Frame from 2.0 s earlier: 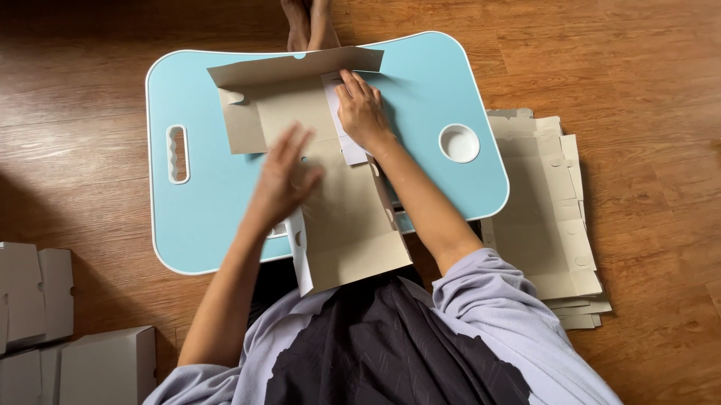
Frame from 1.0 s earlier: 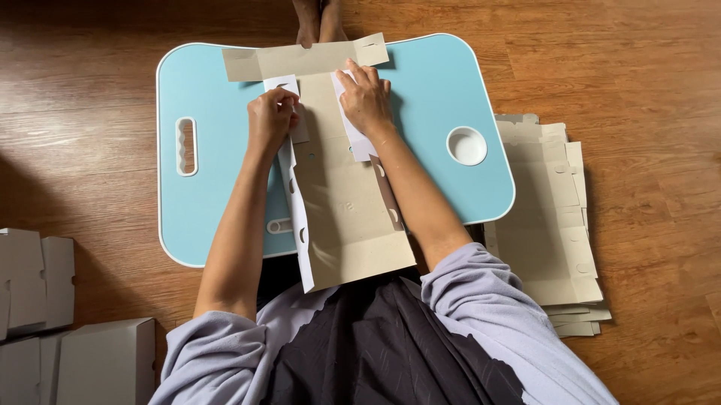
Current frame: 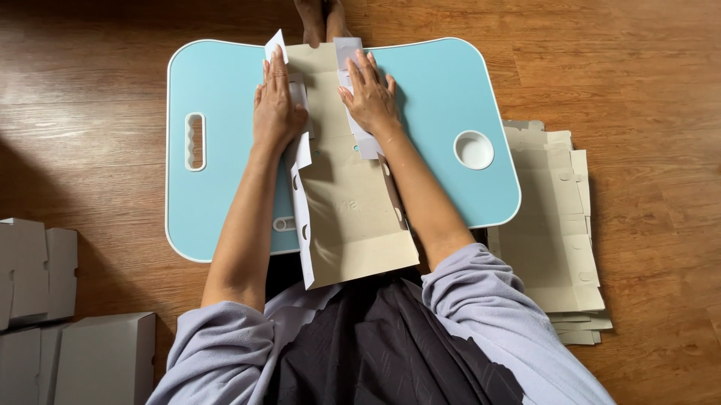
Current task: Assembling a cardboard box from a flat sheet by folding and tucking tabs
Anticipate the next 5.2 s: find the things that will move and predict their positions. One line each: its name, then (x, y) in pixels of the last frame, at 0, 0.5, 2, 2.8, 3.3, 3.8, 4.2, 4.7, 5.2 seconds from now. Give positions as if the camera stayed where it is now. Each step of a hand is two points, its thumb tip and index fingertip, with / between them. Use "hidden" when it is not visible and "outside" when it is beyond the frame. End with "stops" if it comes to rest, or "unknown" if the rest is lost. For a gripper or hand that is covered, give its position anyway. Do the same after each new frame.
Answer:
white and tan folding cardboard box: (340, 161) (337, 162) (342, 156) (338, 156) (335, 160) (330, 156) (324, 154) (319, 151) (317, 148)
left hand: (294, 113)/(277, 51) (310, 96)/(288, 67) (349, 298)/(327, 245) (337, 261)/(319, 222) (294, 228)/(293, 217) (335, 242)/(335, 229) (371, 239)/(376, 236) (367, 237)/(374, 223) (365, 240)/(371, 220)
right hand: (341, 89)/(348, 59) (337, 87)/(353, 59) (388, 276)/(408, 231) (391, 247)/(385, 225) (393, 231)/(393, 215) (392, 220)/(389, 197) (383, 224)/(374, 210) (388, 222)/(380, 205) (379, 223)/(377, 206)

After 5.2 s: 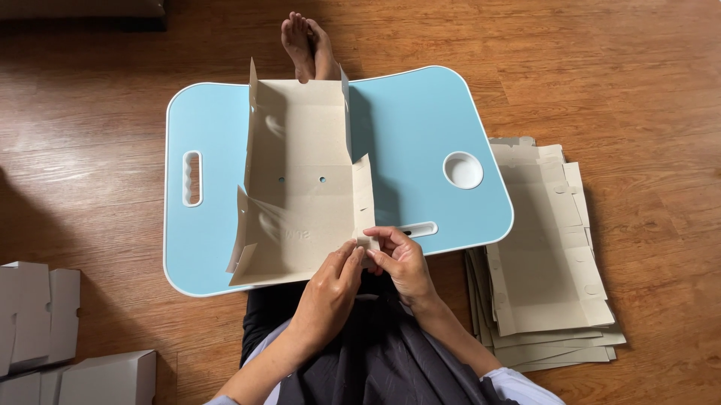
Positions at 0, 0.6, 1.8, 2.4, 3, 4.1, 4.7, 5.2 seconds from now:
white and tan folding cardboard box: (302, 181) (302, 180) (313, 173) (322, 170) (335, 166) (350, 151) (343, 156) (335, 163)
left hand: (353, 268)/(359, 248) (356, 267)/(359, 248) (271, 248)/(262, 219) (292, 255)/(300, 241) (309, 245)/(306, 225) (332, 219)/(329, 198) (324, 235)/(321, 216) (315, 241)/(298, 216)
right hand: (368, 251)/(365, 233) (362, 249)/(364, 228) (388, 236)/(390, 221) (300, 294)/(300, 264) (332, 255)/(331, 226) (359, 230)/(358, 209) (338, 247)/(330, 225) (315, 262)/(312, 252)

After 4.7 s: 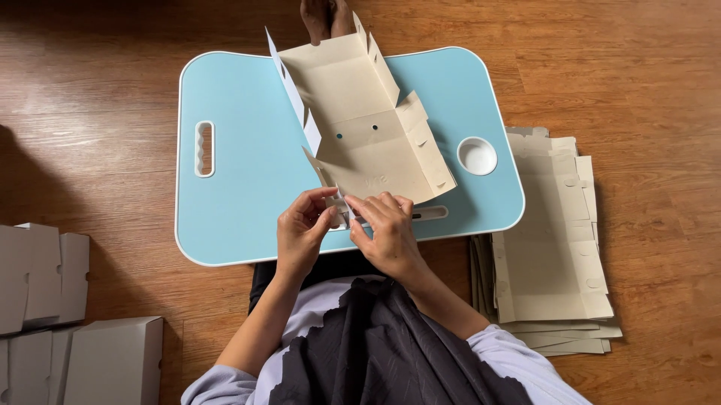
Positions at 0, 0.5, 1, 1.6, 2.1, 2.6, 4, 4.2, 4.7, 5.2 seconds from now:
white and tan folding cardboard box: (360, 130) (352, 137) (340, 139) (340, 138) (329, 119) (325, 125) (322, 125) (323, 129) (324, 131) (330, 129)
left hand: (337, 209)/(335, 190) (328, 215)/(311, 189) (263, 171)/(257, 153) (405, 114)/(393, 126) (359, 132)/(366, 118) (363, 147)/(368, 134) (371, 153)/(374, 151) (372, 160)/(376, 150) (267, 149)/(249, 125) (286, 162)/(266, 139)
right hand: (350, 222)/(343, 199) (327, 235)/(324, 224) (447, 153)/(440, 143) (394, 148)/(399, 157) (393, 137)/(395, 141) (385, 141)/(388, 147) (379, 130)/(378, 135) (379, 132)/(382, 132) (378, 136)/(381, 133) (332, 128)/(331, 124)

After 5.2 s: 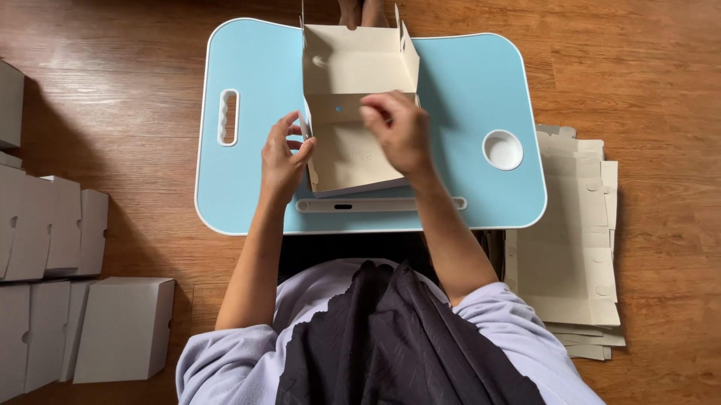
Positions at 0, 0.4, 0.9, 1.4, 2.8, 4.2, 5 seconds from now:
white and tan folding cardboard box: (358, 109) (361, 110) (373, 122) (376, 121) (374, 121) (359, 124) (349, 122)
left hand: (311, 139)/(293, 113) (300, 140)/(288, 114) (320, 148)/(315, 117) (328, 148)/(322, 118) (321, 97)/(291, 22) (412, 127)/(418, 115) (407, 128)/(411, 117)
right hand: (364, 108)/(362, 103) (323, 125)/(323, 131) (353, 153)/(345, 136) (351, 154)/(343, 132) (442, 77)/(452, 43) (446, 133)/(438, 125) (434, 127)/(430, 127)

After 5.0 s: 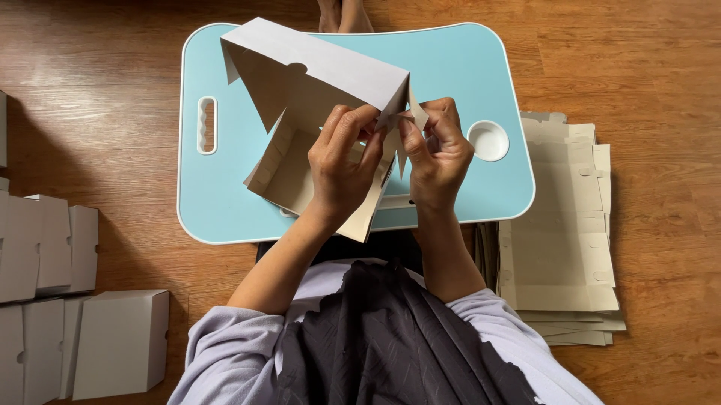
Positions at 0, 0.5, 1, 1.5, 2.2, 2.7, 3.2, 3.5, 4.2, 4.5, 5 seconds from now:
white and tan folding cardboard box: (319, 121) (313, 121) (313, 128) (314, 127) (307, 132) (340, 138) (366, 144) (376, 168) (377, 160) (384, 153) (381, 153)
left hand: (379, 124)/(380, 113) (383, 123)/(384, 114) (382, 128)/(388, 122) (383, 134)/(392, 125) (383, 133)/(390, 127) (361, 157)/(378, 132) (356, 139)/(293, 80) (371, 168)/(354, 115) (342, 168)/(348, 161) (350, 156)/(342, 161) (349, 153)/(339, 162)
right hand: (405, 121)/(402, 121) (402, 117)/(396, 117) (409, 124)/(415, 124) (394, 133)/(397, 125) (411, 133)/(408, 127) (416, 126)/(439, 112) (474, 133)/(468, 137) (374, 185)/(400, 148) (379, 166)/(373, 165) (375, 160)/(366, 158) (366, 161)/(357, 156)

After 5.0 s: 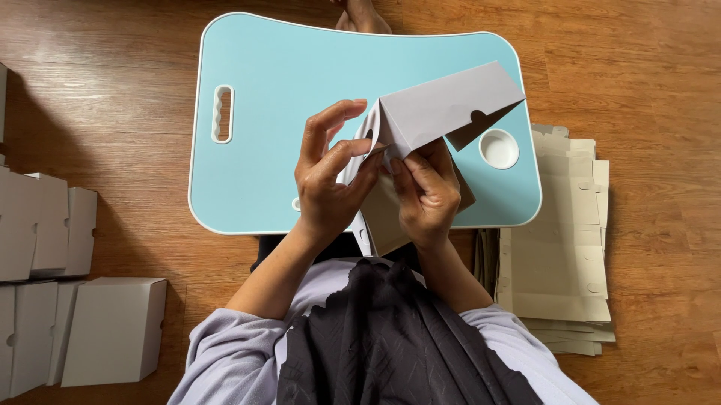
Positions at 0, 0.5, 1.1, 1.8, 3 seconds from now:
white and tan folding cardboard box: (413, 149) (413, 147) (417, 136) (407, 127) (375, 141)
left hand: (380, 147)/(370, 155) (374, 142)/(363, 153) (353, 133)/(359, 114) (323, 148)/(295, 87) (283, 119)/(323, 89)
right hand: (397, 156)/(388, 150) (402, 166)/(387, 163) (379, 137)/(382, 128) (448, 172)/(446, 161) (433, 138)/(425, 105)

